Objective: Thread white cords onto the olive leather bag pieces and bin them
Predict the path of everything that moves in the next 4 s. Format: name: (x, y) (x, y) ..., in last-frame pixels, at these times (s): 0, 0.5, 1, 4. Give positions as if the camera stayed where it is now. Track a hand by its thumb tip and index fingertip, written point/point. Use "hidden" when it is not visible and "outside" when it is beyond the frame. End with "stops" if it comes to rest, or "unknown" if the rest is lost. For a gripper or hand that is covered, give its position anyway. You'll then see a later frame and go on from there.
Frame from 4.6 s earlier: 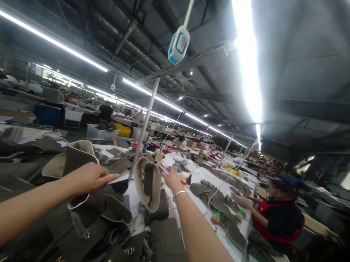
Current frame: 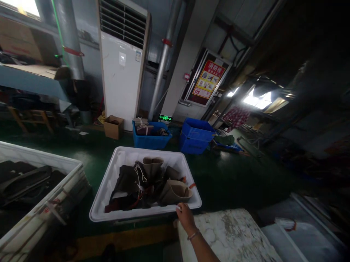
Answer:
right hand: (178, 209)/(176, 207) (182, 181)/(179, 179) (180, 182)/(180, 177) unknown

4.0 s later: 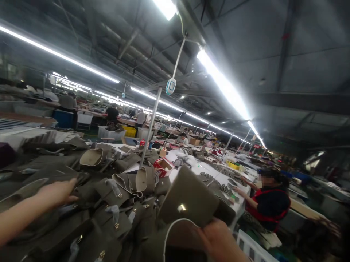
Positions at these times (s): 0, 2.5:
olive leather bag with clasp flap: (185, 222) (110, 171)
left hand: (75, 198)/(75, 185) (107, 167)/(112, 172)
right hand: (195, 227)/(196, 237) (110, 164)/(108, 169)

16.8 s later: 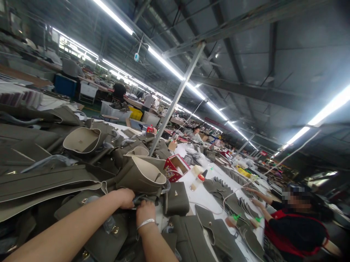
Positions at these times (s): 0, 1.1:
olive leather bag with beige lining: (141, 179) (149, 198)
left hand: (133, 207)/(131, 203) (135, 183)/(138, 183)
right hand: (140, 208)/(140, 209) (175, 222)/(173, 220)

